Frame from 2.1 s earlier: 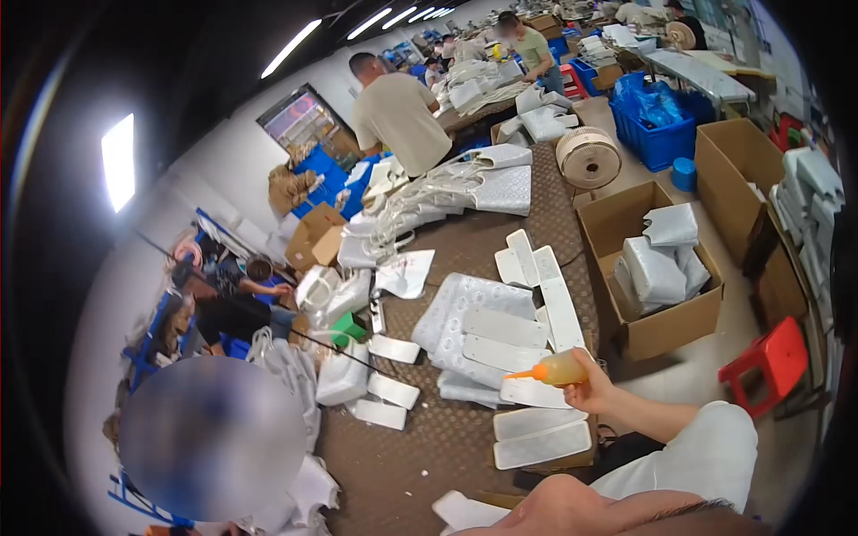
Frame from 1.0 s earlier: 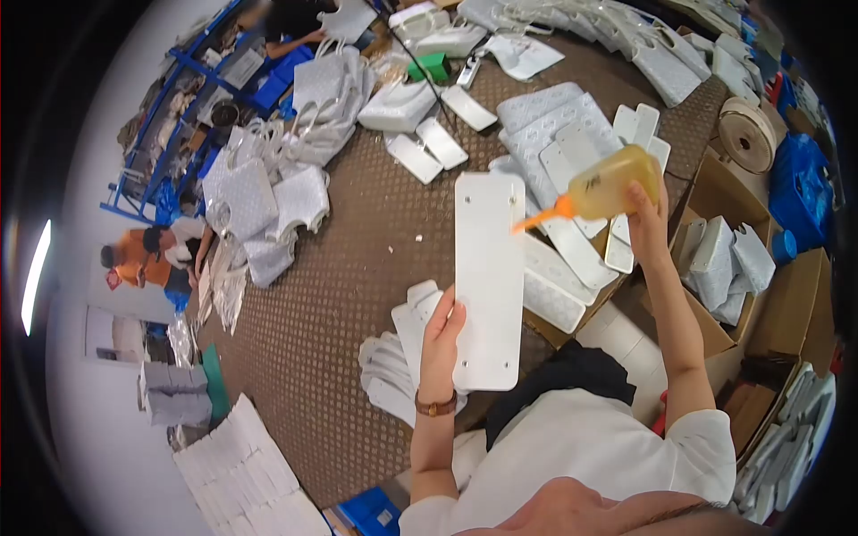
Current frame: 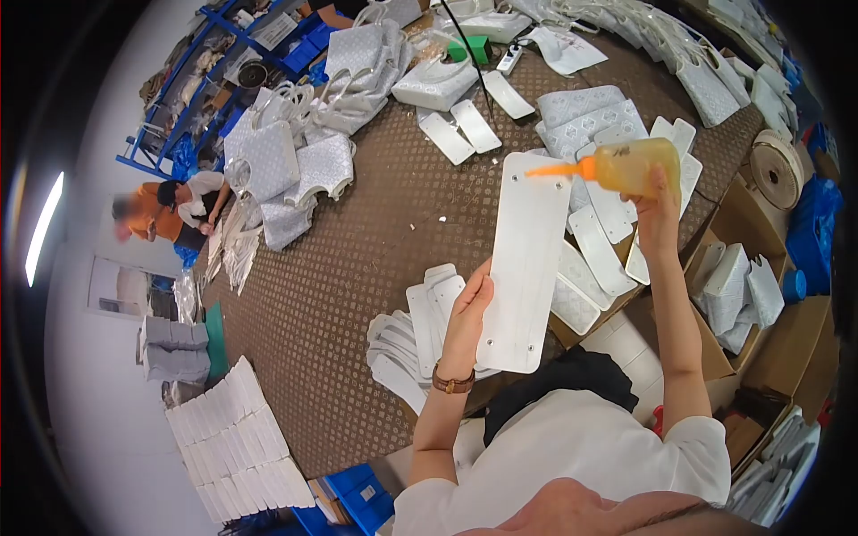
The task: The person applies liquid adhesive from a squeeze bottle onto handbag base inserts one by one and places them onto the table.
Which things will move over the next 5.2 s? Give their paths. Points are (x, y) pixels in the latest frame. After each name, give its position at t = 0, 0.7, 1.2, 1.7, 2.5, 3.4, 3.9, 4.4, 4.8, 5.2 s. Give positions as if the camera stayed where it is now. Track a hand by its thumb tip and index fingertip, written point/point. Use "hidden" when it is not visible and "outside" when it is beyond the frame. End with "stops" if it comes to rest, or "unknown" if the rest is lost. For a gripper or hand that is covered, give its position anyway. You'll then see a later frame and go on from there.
glue squeeze bottle with orange nozzle: (630, 167) (653, 256) (616, 218) (588, 230) (600, 168) (619, 164) (617, 156) (631, 240) (629, 262) (592, 240)
white handbag base insert: (523, 261) (502, 212) (507, 183) stops
white handbag base insert: hidden hidden hidden hidden (468, 259) (498, 280) (505, 276) (466, 255) (477, 194) (477, 194)
left hand: (486, 278)/(498, 258) (489, 215)/(495, 208) (451, 307)/(422, 301) (441, 334)/(432, 338) (459, 268)/(452, 244) (469, 283)/(479, 258) (474, 279)/(484, 257) (456, 262)/(461, 253) (457, 221)/(460, 221) (455, 338)/(432, 330)
right hand: (655, 172)/(642, 153) (675, 249)/(658, 248) (637, 207)/(614, 210) (611, 218)/(588, 224) (630, 157)/(612, 146) (645, 170)/(627, 152) (650, 159)/(629, 140) (652, 227)/(629, 224) (649, 252)/(630, 252) (608, 226)/(588, 231)

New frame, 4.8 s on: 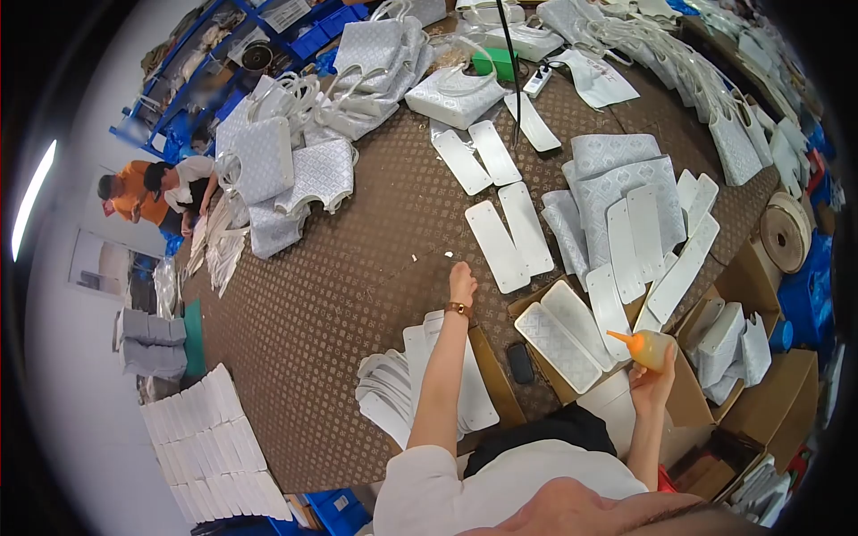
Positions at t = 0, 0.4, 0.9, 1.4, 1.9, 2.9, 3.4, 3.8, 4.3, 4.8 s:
glue squeeze bottle with orange nozzle: (650, 350) (619, 324) (613, 329) (654, 300) (671, 289) (635, 320) (626, 325) (590, 319) (626, 316) (670, 304)
white handbag base insert: hidden (422, 370) (439, 381) (505, 398) (523, 395) (473, 322) (467, 261) stops
white handbag base insert: hidden hidden hidden hidden hidden hidden hidden (442, 368) (454, 353) (501, 358)
left hand: (467, 264)/(469, 262) (454, 390)/(431, 382) (429, 391)/(422, 387) (480, 404)/(484, 380) (487, 395)/(494, 369) (453, 323)/(457, 311) (445, 312)/(439, 299) (458, 388)/(427, 379) (443, 376)/(437, 358) (493, 407)/(491, 373)
right hand: (672, 345)/(652, 339) (639, 314)/(616, 313) (639, 318)/(619, 314) (677, 306)/(668, 285) (700, 303)/(675, 275) (657, 311)/(640, 304) (643, 316)/(627, 317) (616, 310)/(596, 317) (652, 312)/(636, 304) (698, 317)/(688, 281)

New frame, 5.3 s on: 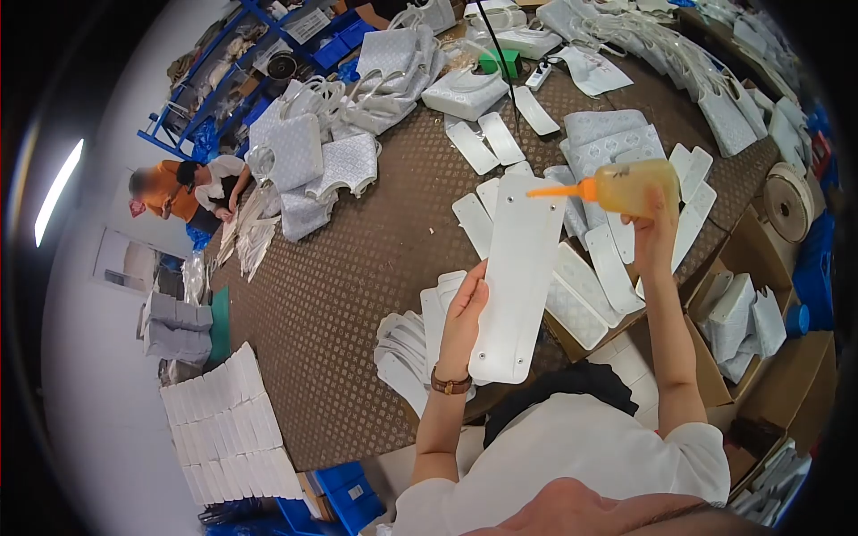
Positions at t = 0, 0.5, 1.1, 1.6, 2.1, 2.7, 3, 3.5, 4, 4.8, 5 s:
glue squeeze bottle with orange nozzle: (633, 188) (603, 179) (604, 240) (582, 231) (569, 234) (625, 205) (616, 237) (609, 236) (588, 216) (597, 248) (592, 238)
white handbag base insert: (516, 279) (514, 278) (461, 259) (446, 160) stops
white handbag base insert: hidden hidden hidden hidden (454, 335) (495, 303) (504, 296) (510, 289) (512, 287) (427, 200) (424, 177)
left hand: (484, 281)/(494, 261) (475, 274)/(487, 256) (439, 249)/(443, 240) (432, 210)/(430, 207) (455, 334)/(435, 332) (487, 303)/(487, 278) (495, 301)/(494, 271) (487, 291)/(493, 265) (476, 282)/(489, 262) (404, 201)/(409, 196) (406, 221)/(402, 219)
right hand: (654, 195)/(641, 179) (623, 180)/(614, 171) (622, 226)/(608, 229) (598, 217)/(586, 225) (591, 225)/(575, 228) (651, 203)/(640, 188) (637, 233)/(625, 215) (633, 233)/(618, 217) (613, 211)/(601, 194) (612, 234)/(601, 239) (608, 223)/(597, 229)

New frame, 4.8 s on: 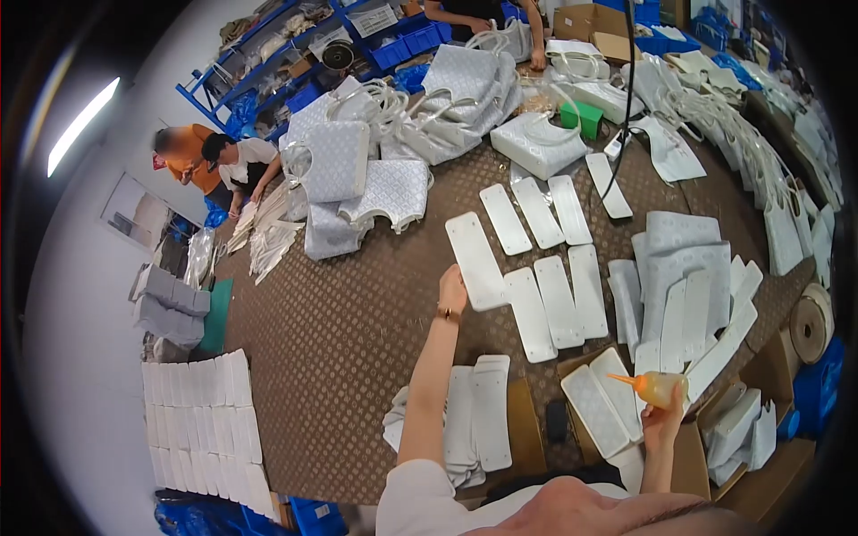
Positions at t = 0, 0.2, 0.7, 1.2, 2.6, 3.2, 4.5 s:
glue squeeze bottle with orange nozzle: (660, 390) (657, 378) (609, 374) (672, 390) (692, 390) (653, 411) (644, 408)
white handbag base insert: (477, 261) (479, 233) stops
white handbag base insert: hidden (489, 409) (486, 416) (531, 457) (568, 470) (486, 404) (447, 251)
left hand: (457, 266)/(464, 261) (452, 285)/(446, 279) (484, 415)/(462, 407) (514, 439)/(511, 413) (540, 462)/(555, 433) (466, 388)/(472, 378) (467, 423)/(456, 413)
right hand: (679, 383)/(665, 380) (678, 369)/(663, 367) (635, 363)/(615, 364) (697, 390)/(683, 374) (714, 403)/(703, 368) (679, 401)/(661, 395) (672, 402)/(652, 396)

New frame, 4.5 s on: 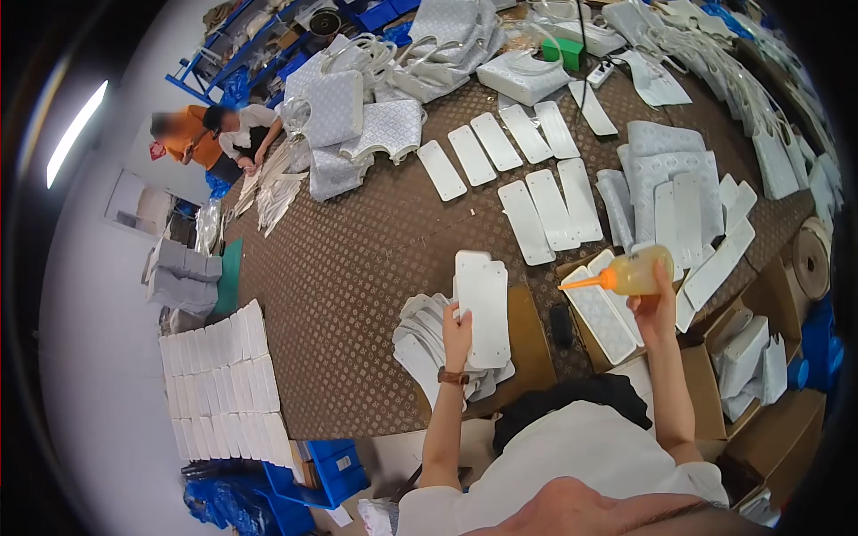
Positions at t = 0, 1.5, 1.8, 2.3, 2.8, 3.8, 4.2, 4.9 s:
glue squeeze bottle with orange nozzle: (637, 272) (697, 238) (602, 342) (663, 306) (652, 297) (694, 296) (697, 256) (705, 228)
white handbag base insert: (487, 315) (570, 324) (541, 297) (493, 255) (500, 240) stops
white handbag base insert: hidden hidden hidden hidden hidden (447, 335) (532, 306) (546, 290)
left hand: (471, 318)/(459, 310) (530, 308)/(544, 288) (508, 285)/(522, 271) (474, 256)/(478, 251) (499, 316)/(468, 298) (431, 346)/(425, 339) (518, 329)/(521, 305) (532, 319)/(537, 290)
right hand: (663, 261)/(643, 261) (718, 254)/(701, 228) (619, 341)/(606, 308) (686, 300)/(666, 296) (674, 290)/(653, 288) (716, 294)/(698, 288) (719, 264)/(711, 242) (731, 236)/(714, 217)

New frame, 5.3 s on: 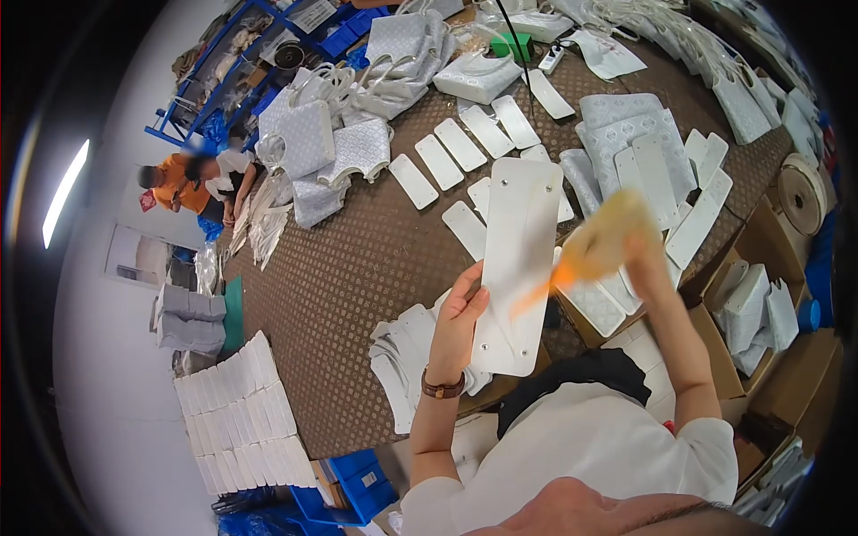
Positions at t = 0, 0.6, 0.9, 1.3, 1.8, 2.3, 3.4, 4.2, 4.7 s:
glue squeeze bottle with orange nozzle: (602, 240) (630, 264) (694, 275) (685, 283) (646, 282) (665, 328) (710, 302) (639, 293) (579, 362)
white handbag base insert: (516, 267) (517, 258) (558, 278) (592, 269) stops
white handbag base insert: hidden hidden hidden (426, 349) (421, 344) (427, 320) (531, 319) (518, 308) (525, 304)
left hand: (486, 292)/(491, 265) (491, 270)/(497, 254) (545, 282)/(548, 273) (523, 310)/(518, 299) (445, 358)/(415, 356) (424, 331)/(423, 328) (491, 339)/(502, 316) (477, 329)/(491, 302) (479, 327)/(494, 301)
right hand: (631, 233)/(610, 213) (645, 258)/(623, 251) (715, 273)/(699, 269) (705, 288)/(693, 282) (669, 285)/(656, 269) (686, 344)/(675, 331) (724, 347)/(744, 283) (683, 303)/(660, 264) (598, 365)/(603, 325)

